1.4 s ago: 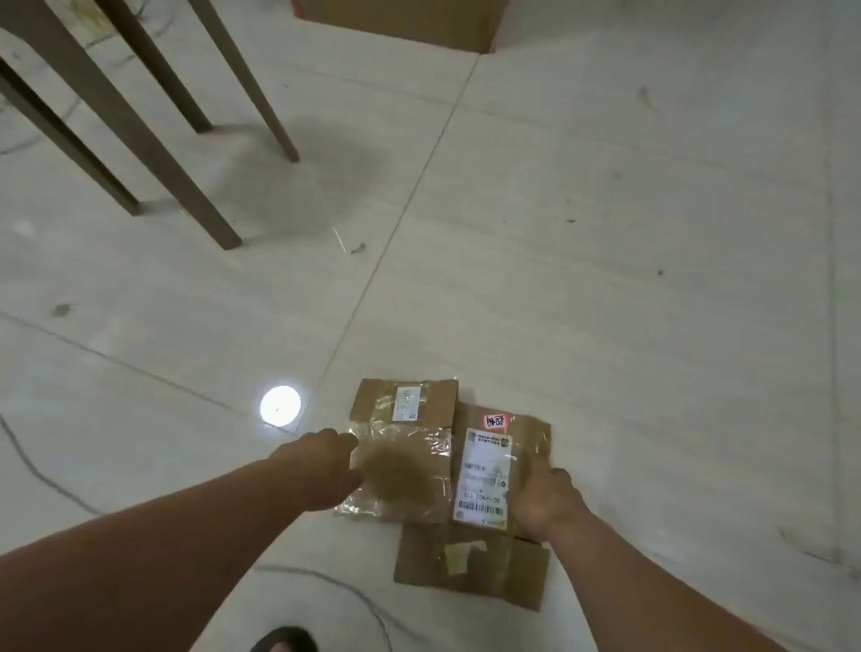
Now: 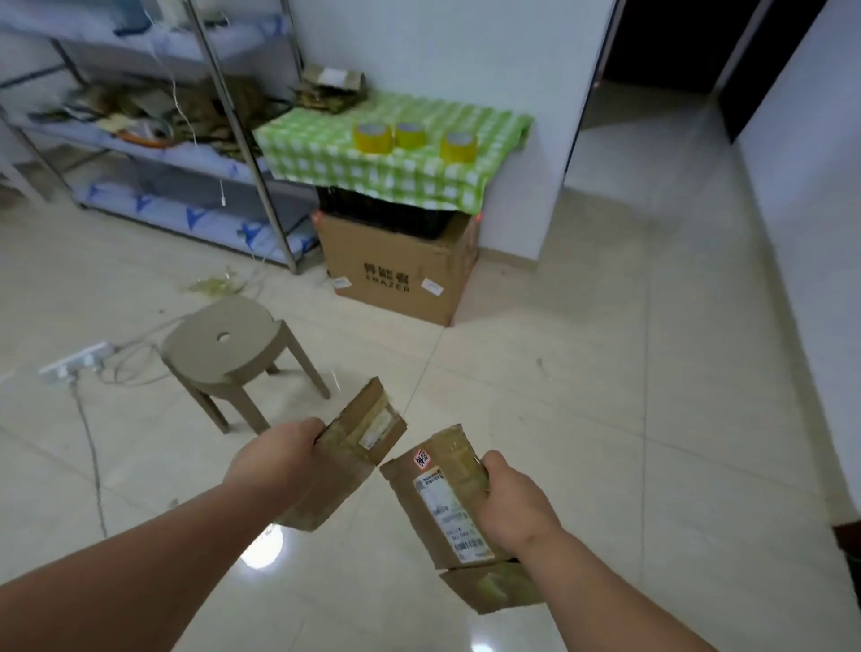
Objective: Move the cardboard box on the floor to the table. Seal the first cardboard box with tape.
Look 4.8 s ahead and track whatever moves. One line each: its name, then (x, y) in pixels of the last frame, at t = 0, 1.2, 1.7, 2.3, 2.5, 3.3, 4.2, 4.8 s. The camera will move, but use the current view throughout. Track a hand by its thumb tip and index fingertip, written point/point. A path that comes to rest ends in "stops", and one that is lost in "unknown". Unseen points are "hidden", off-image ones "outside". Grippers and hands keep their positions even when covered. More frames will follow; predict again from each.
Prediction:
cardboard box with large shipping label and red sticker: (455, 518) (403, 101) (371, 69) (367, 67) (373, 71) (380, 82) (397, 57) (393, 70)
flattened cardboard box with small white label: (343, 454) (305, 69) (290, 45) (303, 59) (315, 62) (333, 69) (330, 60) (330, 60)
left hand: (313, 439)/(325, 447) (289, 51)/(290, 62) (260, 26)/(259, 30) (278, 46)/(282, 52) (292, 51)/(297, 57) (330, 66)/(326, 59) (382, 48)/(384, 41) (376, 39)/(377, 58)
right hand: (470, 485)/(477, 483) (412, 75)/(413, 76) (386, 48)/(387, 43) (388, 50)/(386, 46) (396, 55)/(394, 52) (402, 68)/(401, 66) (421, 46)/(426, 45) (419, 62)/(431, 69)

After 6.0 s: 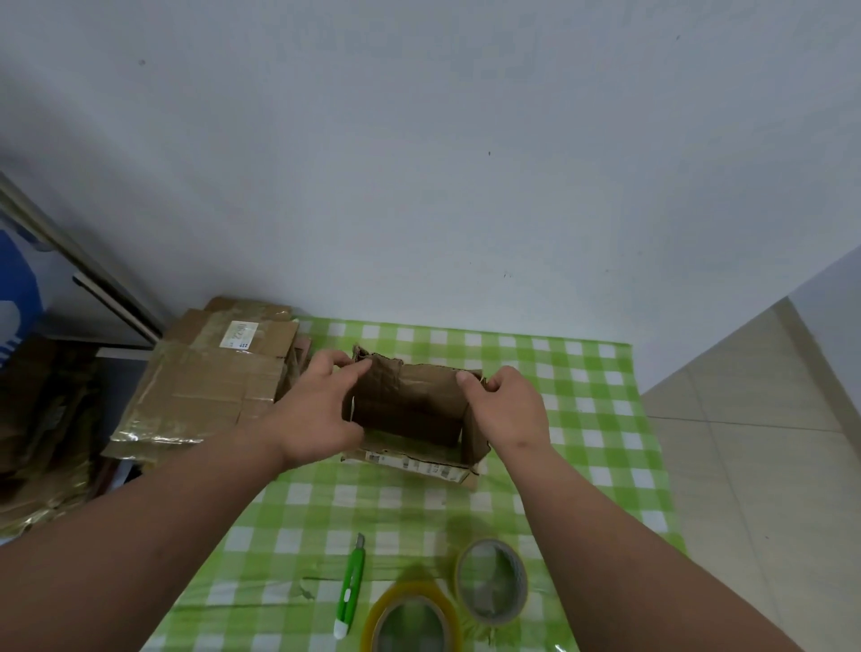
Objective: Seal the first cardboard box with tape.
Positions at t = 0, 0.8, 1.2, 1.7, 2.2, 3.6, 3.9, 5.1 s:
cardboard box with large shipping label and red sticker: (414, 417) (420, 426) (421, 432) (417, 423) (415, 425) (417, 435) (421, 434) (421, 427)
large yellowish packing tape roll: (410, 622) (410, 622) (410, 622) (410, 622) (410, 622) (410, 622) (410, 622) (409, 554)
left hand: (356, 428)/(369, 357) (374, 424)/(377, 373) (390, 384)/(383, 331) (367, 383)/(375, 367) (369, 401)/(373, 374) (356, 463)/(372, 431) (355, 465)/(371, 432) (354, 477)/(365, 440)
right hand: (465, 370)/(490, 395) (469, 399)/(486, 367) (457, 418)/(473, 376) (462, 418)/(465, 397) (448, 453)/(462, 398) (469, 461)/(469, 444) (497, 466)/(501, 478) (420, 517)/(416, 502)

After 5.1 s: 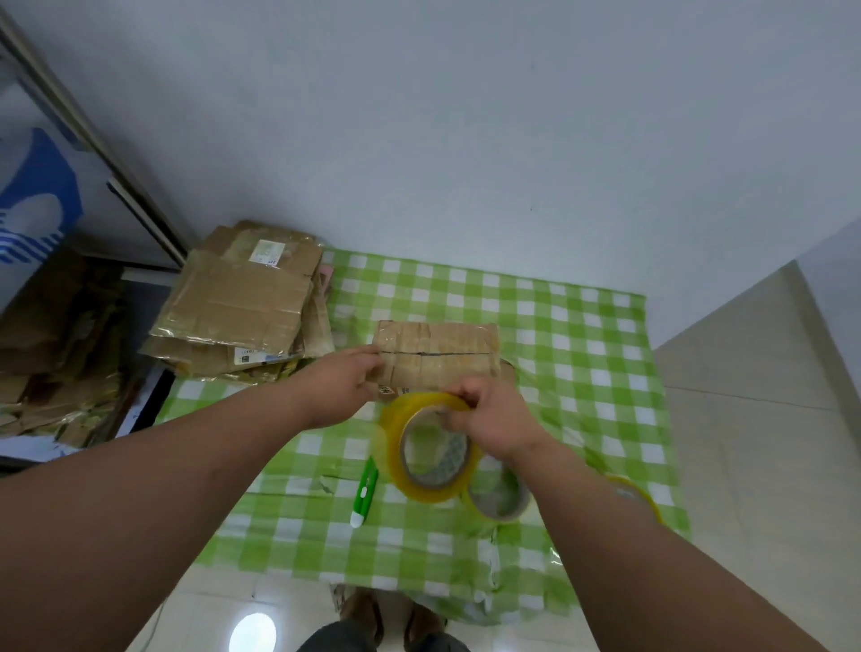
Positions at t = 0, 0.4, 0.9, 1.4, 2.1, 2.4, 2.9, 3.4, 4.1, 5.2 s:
cardboard box with large shipping label and red sticker: (437, 355) (398, 348) (429, 367) stops
large yellowish packing tape roll: (428, 446) (452, 391) (445, 348) (424, 319) (456, 301) (499, 316) (509, 342) (507, 343) (506, 345) (494, 343)
left hand: (378, 381)/(388, 353) (377, 331)/(395, 321) (404, 316)/(415, 301) (371, 263)/(373, 274) (345, 271)/(354, 275) (343, 289)/(349, 294) (347, 323)/(352, 325) (359, 344)/(361, 344) (375, 342)/(377, 360) (397, 345)/(399, 301)
right hand: (438, 420)/(435, 406) (457, 362)/(458, 332) (457, 318)/(459, 317) (454, 294)/(451, 304) (466, 255)/(459, 264) (488, 263)/(509, 286) (484, 297)/(494, 308) (489, 301)/(493, 312) (490, 304)/(503, 315) (497, 297)/(533, 324)

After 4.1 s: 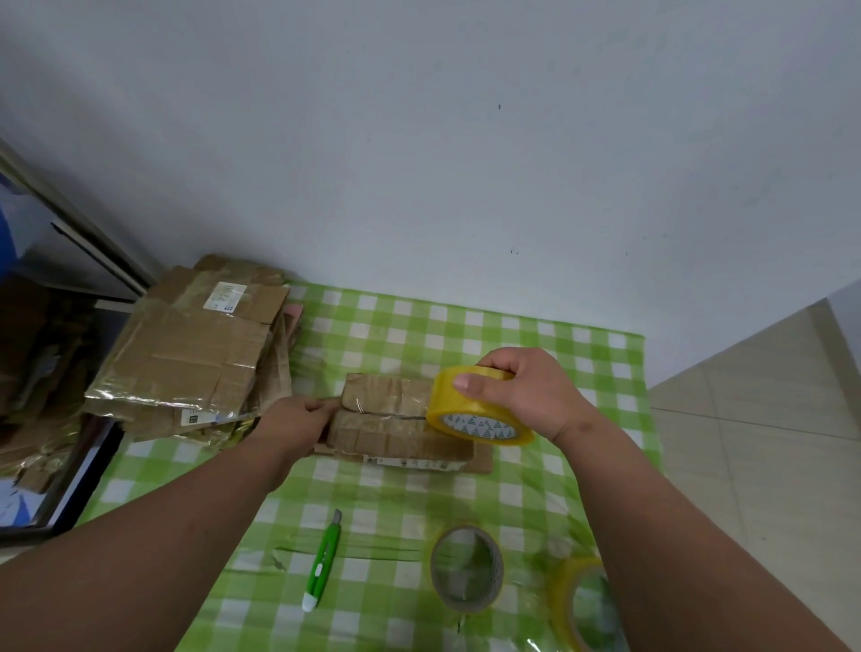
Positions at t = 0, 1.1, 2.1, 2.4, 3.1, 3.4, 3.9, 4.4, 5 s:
cardboard box with large shipping label and red sticker: (397, 421) (400, 423) (420, 417) (420, 418) (411, 418) (421, 401) (421, 384) (412, 375) (404, 354)
large yellowish packing tape roll: (479, 406) (468, 409) (535, 430) (519, 437) (508, 445) (511, 445) (466, 467) (462, 464) (414, 449)
left hand: (334, 401)/(338, 419) (358, 405)/(361, 355) (365, 403)/(366, 363) (366, 404)/(363, 362) (365, 389)/(360, 388) (378, 351)/(365, 355) (414, 363)/(376, 303) (442, 420)/(431, 360) (408, 386)/(420, 347)
right hand: (452, 376)/(468, 385) (460, 368)/(501, 399) (511, 393)/(530, 411) (495, 403)/(521, 421) (489, 409)/(500, 422) (492, 414)/(504, 428) (463, 449)/(464, 450) (459, 449)/(458, 448) (419, 459)/(414, 457)

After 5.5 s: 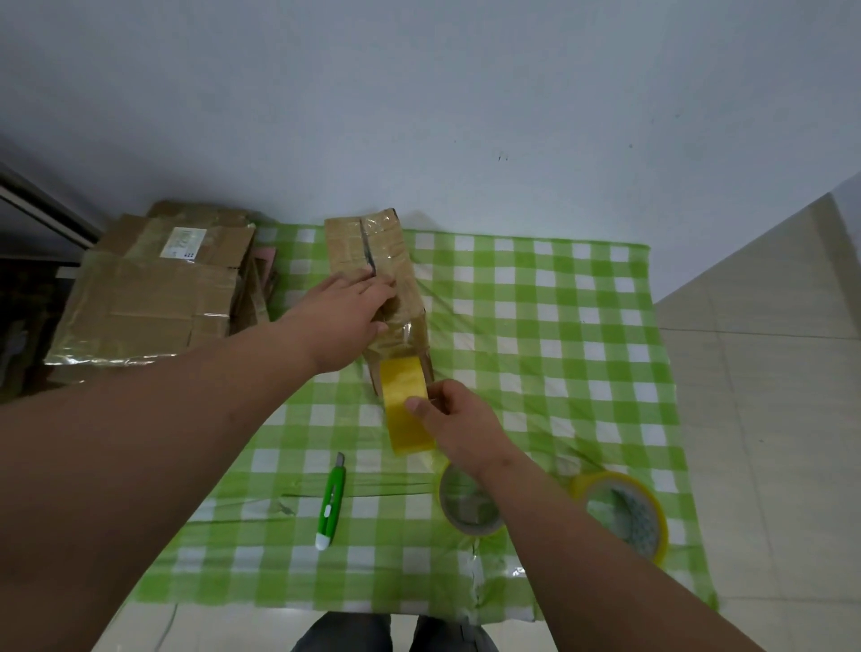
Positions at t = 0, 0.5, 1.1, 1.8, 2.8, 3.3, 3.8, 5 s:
green utility knife: (331, 503) (331, 503) (330, 510) (326, 450) (405, 366) (441, 345) (416, 349) (397, 343)
left hand: (385, 320)/(397, 282) (355, 433)/(338, 357) (353, 466)/(337, 423) (323, 420)/(320, 389) (367, 336)/(365, 323) (395, 379)/(367, 347) (396, 384)/(380, 351) (392, 368)/(383, 354)
right hand: (411, 394)/(418, 396) (413, 399)/(427, 365) (412, 391)/(424, 365) (418, 399)/(429, 352) (400, 388)/(424, 383) (438, 359)/(454, 355) (417, 348)/(419, 340) (395, 339)/(408, 337)

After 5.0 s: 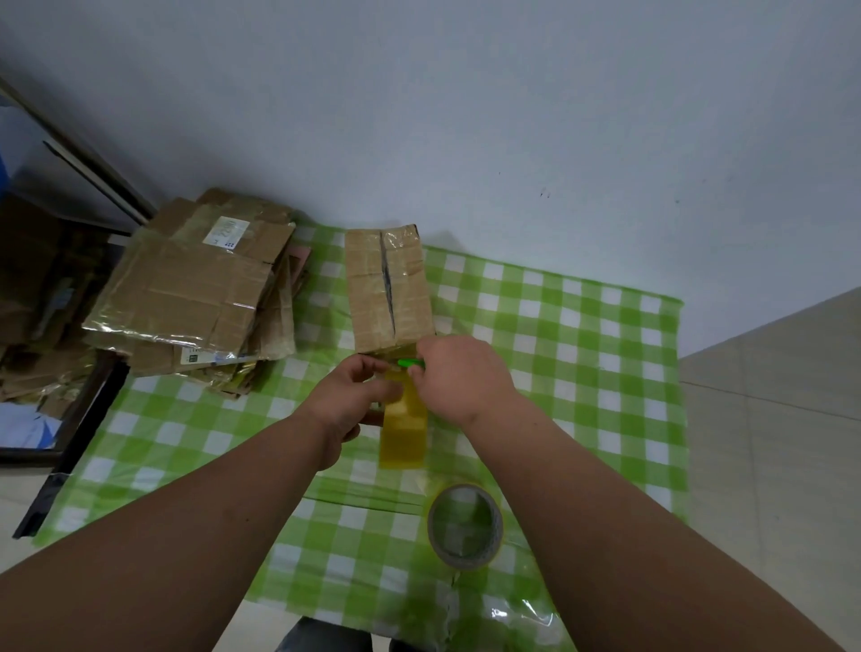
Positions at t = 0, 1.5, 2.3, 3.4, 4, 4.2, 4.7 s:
large yellowish packing tape roll: (404, 423) (390, 417) (388, 414) (376, 418) (353, 427) (360, 429) (380, 428)
green utility knife: (410, 363) (402, 359) (411, 351) (399, 353) (431, 372) (450, 384) (507, 427)
left hand: (402, 386)/(395, 370) (396, 384)/(388, 366) (388, 381)/(385, 364) (378, 385)/(378, 370) (353, 388)/(356, 378) (363, 391)/(363, 380) (370, 376)/(368, 381)
right hand: (409, 358)/(422, 357) (411, 360)/(405, 351) (424, 354)/(415, 346) (409, 354)/(404, 349) (445, 373)/(447, 372) (468, 385)/(470, 383) (412, 387)/(421, 386)

